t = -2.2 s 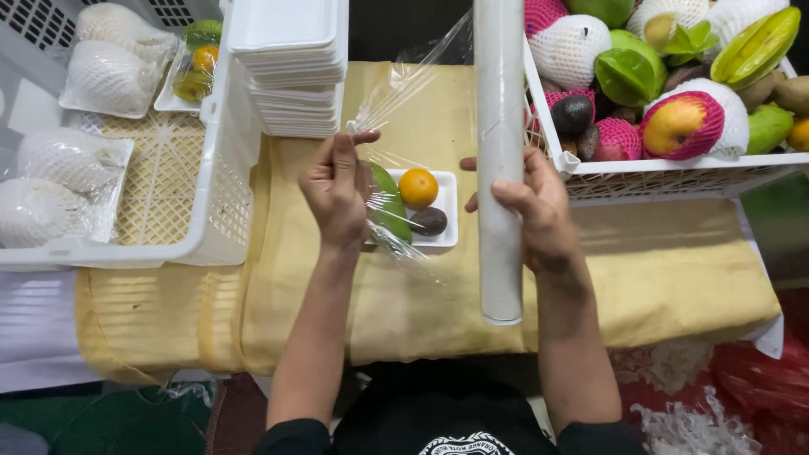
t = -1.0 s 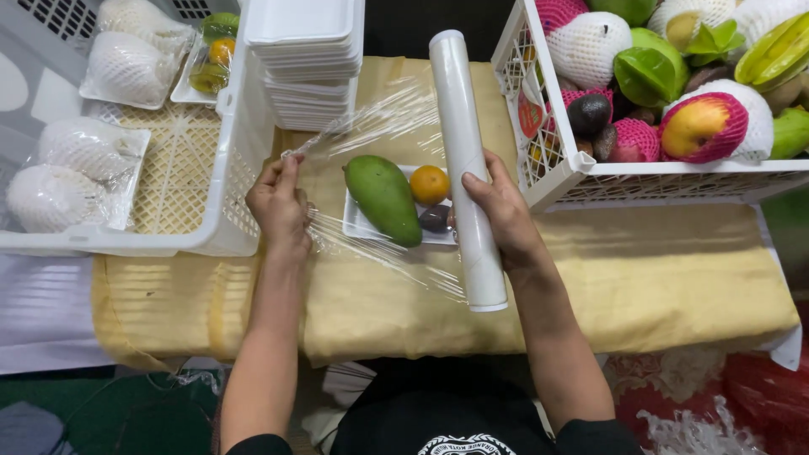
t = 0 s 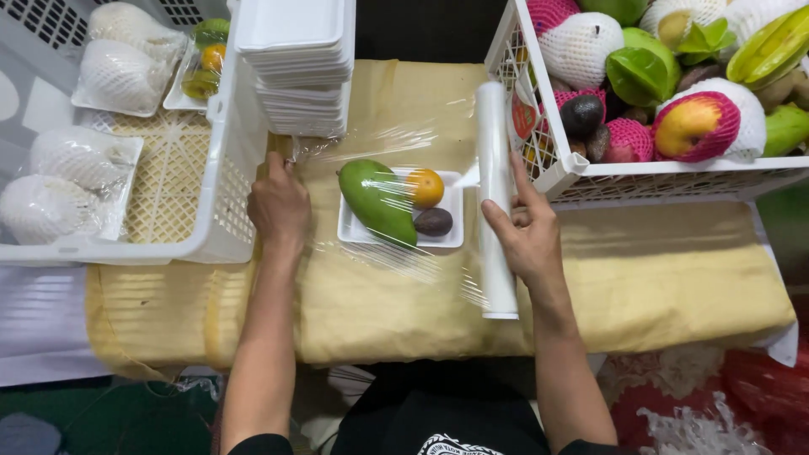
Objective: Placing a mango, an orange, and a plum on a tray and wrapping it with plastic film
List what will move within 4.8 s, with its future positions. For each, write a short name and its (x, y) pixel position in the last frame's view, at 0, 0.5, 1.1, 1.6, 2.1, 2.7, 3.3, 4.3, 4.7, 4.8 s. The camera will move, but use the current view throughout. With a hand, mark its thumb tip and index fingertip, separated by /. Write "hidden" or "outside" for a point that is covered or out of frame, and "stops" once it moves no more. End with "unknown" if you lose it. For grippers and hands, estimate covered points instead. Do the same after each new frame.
roll of plastic film: (496, 200) (517, 220) (522, 232) (498, 216) (498, 216) (498, 216) (498, 216) (498, 216) (502, 202) (520, 194)
white tray with mango, orange and plum: (401, 207) (401, 207) (401, 207) (401, 207) (401, 207) (403, 206) (408, 205) (414, 201) (431, 199) (428, 205)
left hand: (290, 171)/(291, 172) (306, 195)/(291, 174) (299, 198)/(285, 170) (329, 183)/(325, 182) (307, 169)/(304, 148) (386, 189)/(335, 166) (354, 184)/(351, 154) (382, 188)/(372, 177) (377, 193)/(374, 173) (367, 203)/(366, 181)
right hand: (489, 204)/(520, 159) (498, 220)/(494, 195) (498, 240)/(502, 200) (494, 234)/(489, 210) (469, 204)/(469, 172) (420, 216)/(443, 180) (445, 212)/(457, 181) (496, 223)/(501, 198) (501, 221)/(478, 199) (515, 216)/(496, 211)

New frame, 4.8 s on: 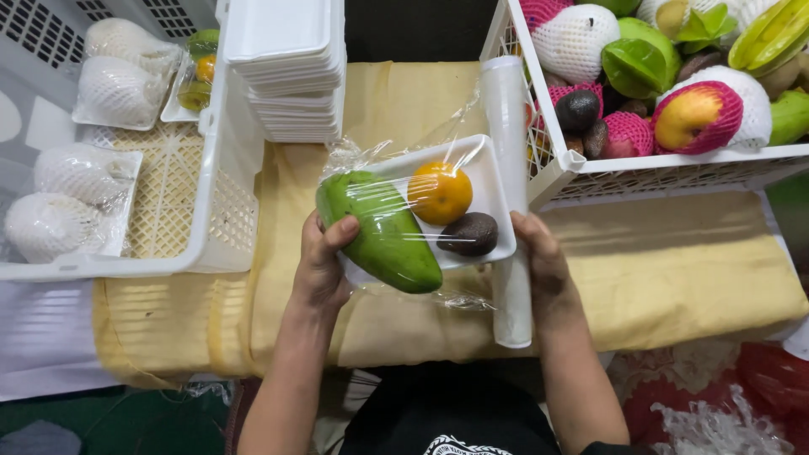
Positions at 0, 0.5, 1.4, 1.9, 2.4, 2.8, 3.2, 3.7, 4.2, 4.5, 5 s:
roll of plastic film: (508, 202) (518, 223) (417, 259) (374, 229) (401, 220) (401, 220) (401, 220) (401, 220) (366, 216) (345, 230) (349, 233)
white tray with mango, orange and plum: (421, 212) (375, 254) (418, 206) (444, 154) (440, 157) (440, 161) (426, 161) (412, 155) (435, 154) (493, 185) (489, 207)
left hand: (361, 213)/(360, 189) (325, 263)/(314, 233) (336, 213)/(353, 191) (387, 142)/(396, 139) (387, 146)/(397, 142) (399, 158)/(401, 151) (328, 155)/(386, 135) (354, 183)/(349, 179) (372, 194)/(380, 189) (369, 211)/(382, 207) (361, 202)/(356, 191)
right hand: (514, 218)/(495, 212) (549, 199)/(500, 211) (471, 213)/(446, 206) (394, 224)/(397, 216) (486, 172)/(480, 173) (498, 114)/(482, 84) (459, 142)/(482, 79) (454, 140)/(478, 79) (482, 137)/(516, 57) (538, 174)/(566, 90) (504, 203)/(538, 116)

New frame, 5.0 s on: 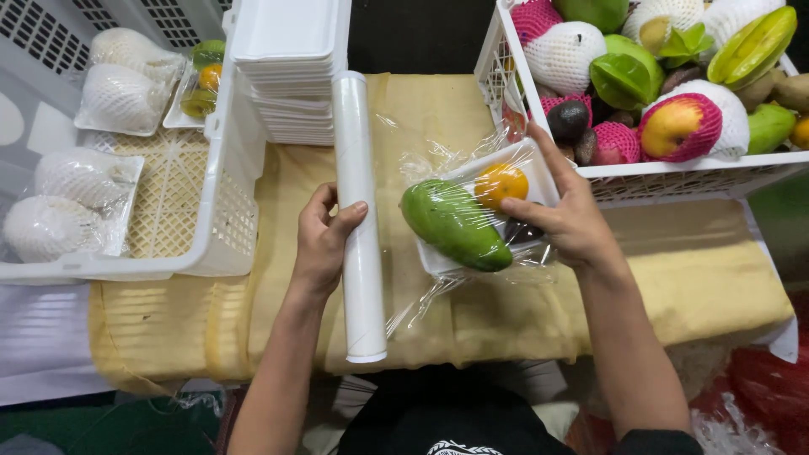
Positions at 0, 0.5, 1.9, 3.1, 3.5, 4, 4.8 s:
roll of plastic film: (358, 217) (348, 194) (355, 184) (467, 200) (469, 212) (470, 215) (477, 211)
white tray with mango, orange and plum: (485, 207) (394, 210) (390, 218) (390, 218) (390, 218) (398, 219) (374, 224)
left hand: (361, 202)/(356, 193) (350, 185)/(327, 158) (343, 213)/(342, 149) (363, 202)/(355, 163) (367, 200)/(360, 165) (413, 218)/(402, 184) (372, 225)/(368, 193)
right hand: (499, 204)/(530, 122) (406, 206)/(437, 142) (359, 166)/(368, 160) (451, 165)/(476, 130) (465, 186)/(466, 150) (467, 216)/(491, 184) (463, 217)/(477, 181)

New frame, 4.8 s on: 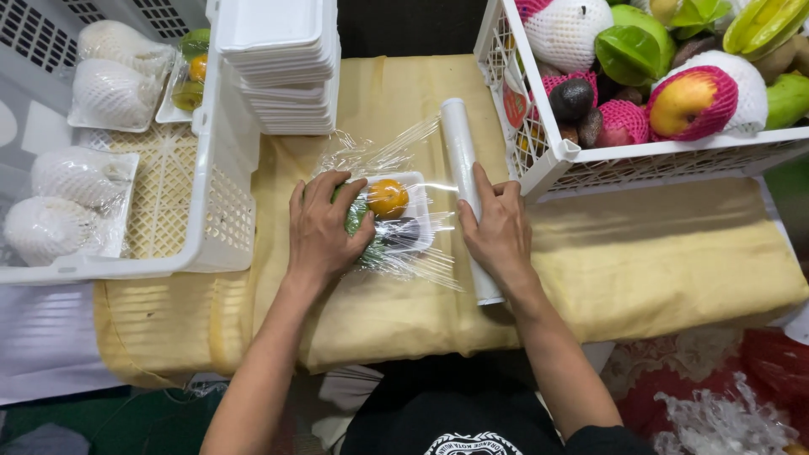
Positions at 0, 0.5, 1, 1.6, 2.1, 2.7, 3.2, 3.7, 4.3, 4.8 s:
roll of plastic film: (471, 201) (470, 200) (482, 199) (486, 195) stops
left hand: (369, 215)/(363, 183) (371, 213)/(362, 183) (373, 214)/(363, 184) (370, 216)/(361, 184) (385, 214)/(369, 175) (445, 203)/(472, 180) (441, 201)/(472, 182) (449, 204)/(465, 192) (474, 242)/(456, 223) (452, 285)/(448, 278)
right hand: (462, 204)/(476, 166) (472, 204)/(461, 170) (485, 206)/(465, 181) (479, 210)/(475, 180) (489, 208)/(473, 180) (484, 207)/(472, 191) (479, 209)/(472, 208) (478, 210)/(468, 199) (481, 212)/(468, 190) (485, 213)/(470, 187)

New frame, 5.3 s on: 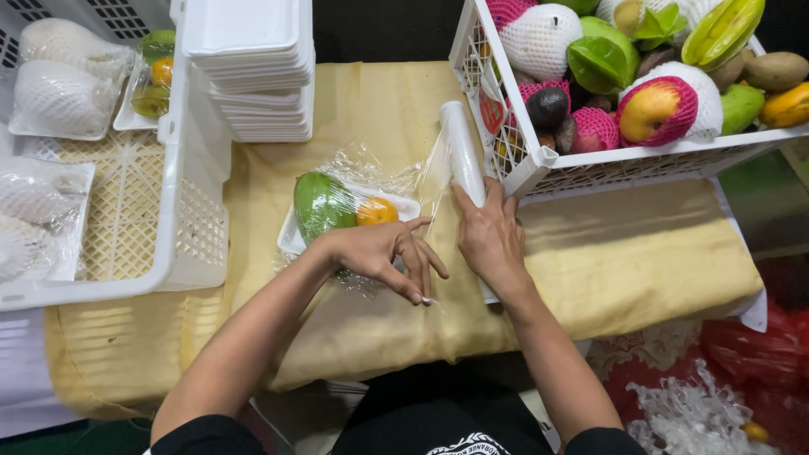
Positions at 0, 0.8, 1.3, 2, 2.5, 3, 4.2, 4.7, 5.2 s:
roll of plastic film: (474, 202) (477, 203) (477, 205) (475, 212) (488, 225) (489, 223) (496, 222) stops
left hand: (422, 301)/(415, 300) (443, 196)/(429, 140) (442, 169)/(435, 162) (407, 137)/(410, 138) (418, 161)/(418, 152) (433, 144)/(428, 142) (420, 91)/(417, 97) (417, 87)/(415, 93) (429, 112)/(417, 121)
right hand: (470, 215)/(454, 187) (472, 218)/(455, 186) (474, 222)/(460, 186) (472, 234)/(454, 196) (488, 246)/(470, 205) (487, 245)/(468, 206) (473, 221)/(468, 189) (399, 183)/(411, 187) (417, 192)/(418, 193)

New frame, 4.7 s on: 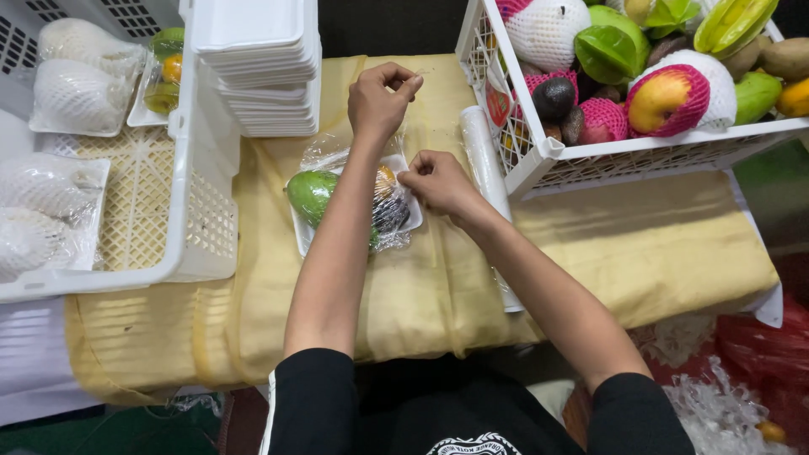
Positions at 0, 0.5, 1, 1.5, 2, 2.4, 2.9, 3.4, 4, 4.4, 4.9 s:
white tray with mango, orange and plum: (354, 203) (355, 202) (359, 200) (360, 204) (358, 206) (359, 203) (355, 203) (349, 173) (354, 172) (355, 172) (372, 169)
left hand: (418, 78)/(416, 85) (430, 103)/(418, 113) (424, 126)/(398, 155) (413, 145)/(414, 138) (401, 162)/(408, 141) (400, 151)/(399, 151) (385, 130)/(384, 128) (323, 74)/(321, 91) (309, 81)/(303, 98) (315, 85)/(300, 100) (317, 97)/(312, 111)
right hand: (400, 175)/(412, 180) (418, 185)/(419, 185) (425, 172)/(419, 175) (405, 188)/(414, 195) (396, 191)/(404, 192) (420, 191)/(415, 186) (409, 178)/(410, 190) (429, 123)/(411, 144) (422, 104)/(412, 126) (409, 106)/(399, 126) (420, 87)/(413, 109)

